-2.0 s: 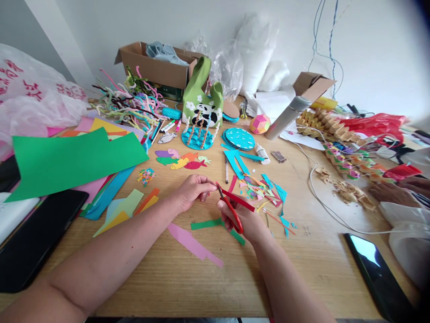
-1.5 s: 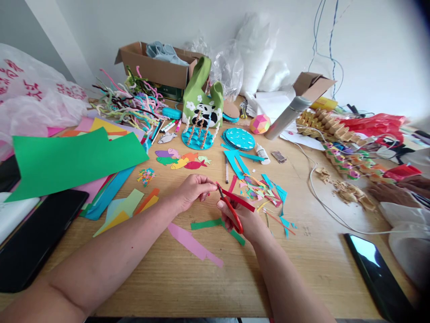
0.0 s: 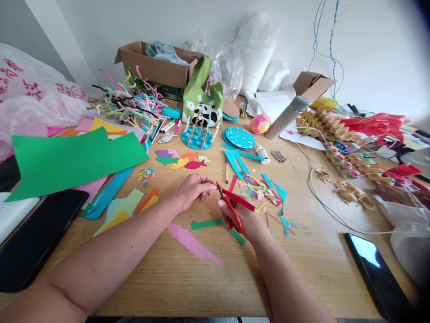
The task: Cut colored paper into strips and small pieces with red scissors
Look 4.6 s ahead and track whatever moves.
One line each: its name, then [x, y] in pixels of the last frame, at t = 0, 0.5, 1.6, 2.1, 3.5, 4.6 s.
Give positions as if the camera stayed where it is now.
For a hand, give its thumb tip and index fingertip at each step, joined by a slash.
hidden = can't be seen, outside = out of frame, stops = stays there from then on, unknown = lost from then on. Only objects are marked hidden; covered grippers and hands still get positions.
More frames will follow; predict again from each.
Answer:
wide red paper strip: [237, 199] [238, 199] [238, 199] [238, 200] [218, 192] hidden

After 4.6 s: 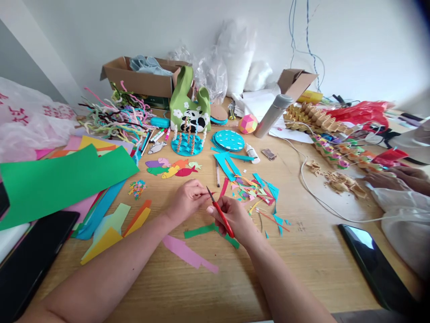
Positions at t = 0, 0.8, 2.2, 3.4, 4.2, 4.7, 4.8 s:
red scissors: [220, 214] [245, 196] [226, 209] [220, 214] stops
wide red paper strip: hidden [204, 192] [189, 177] [195, 182] stops
left hand: [210, 195]/[211, 199] [202, 192]/[208, 189] [200, 183]/[199, 184] [207, 190]/[207, 191] [210, 192]/[209, 194] stops
right hand: [203, 209]/[218, 213] [236, 184]/[235, 193] [211, 199]/[223, 207] [204, 207]/[215, 213] stops

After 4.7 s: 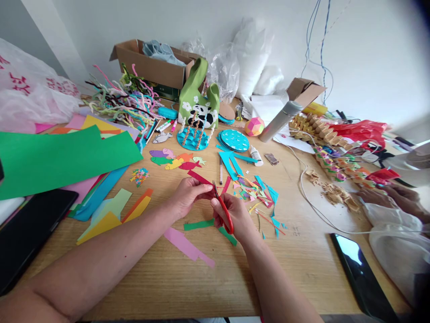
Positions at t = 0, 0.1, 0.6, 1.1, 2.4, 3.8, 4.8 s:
wide red paper strip: [200, 179] [200, 179] [201, 179] [201, 179] [206, 177] [209, 178] [217, 177]

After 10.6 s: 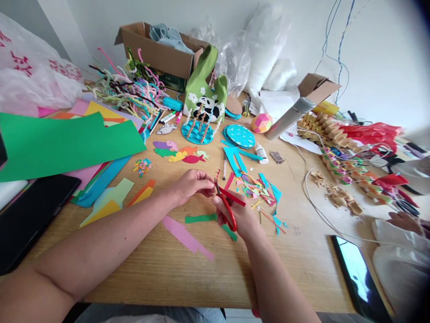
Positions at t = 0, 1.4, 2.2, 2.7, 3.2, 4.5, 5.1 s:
wide red paper strip: [232, 196] [233, 196] [232, 196] [232, 196] [232, 196] [232, 196] [219, 191]

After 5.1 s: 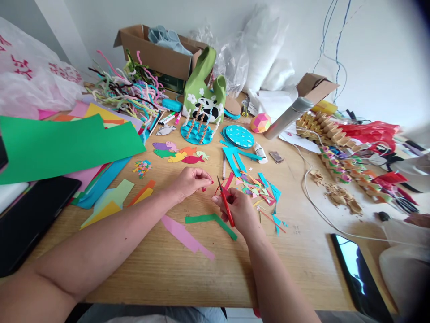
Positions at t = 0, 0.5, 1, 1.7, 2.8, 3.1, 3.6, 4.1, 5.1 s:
red scissors: [226, 203] [224, 204] [240, 197] [236, 201] [224, 205] stops
wide red paper strip: [218, 191] [216, 182] [213, 174] [216, 178] [204, 169] [206, 171] [206, 177] stops
left hand: [212, 183]/[211, 184] [212, 196]/[221, 185] [216, 172]/[217, 176] [224, 185]/[225, 184] [214, 175]/[213, 177] [217, 177]/[215, 181] [219, 182]/[217, 186] stops
right hand: [209, 197]/[224, 203] [208, 197]/[224, 204] [224, 185]/[235, 195] [219, 191]/[233, 192] [208, 195]/[221, 203] stops

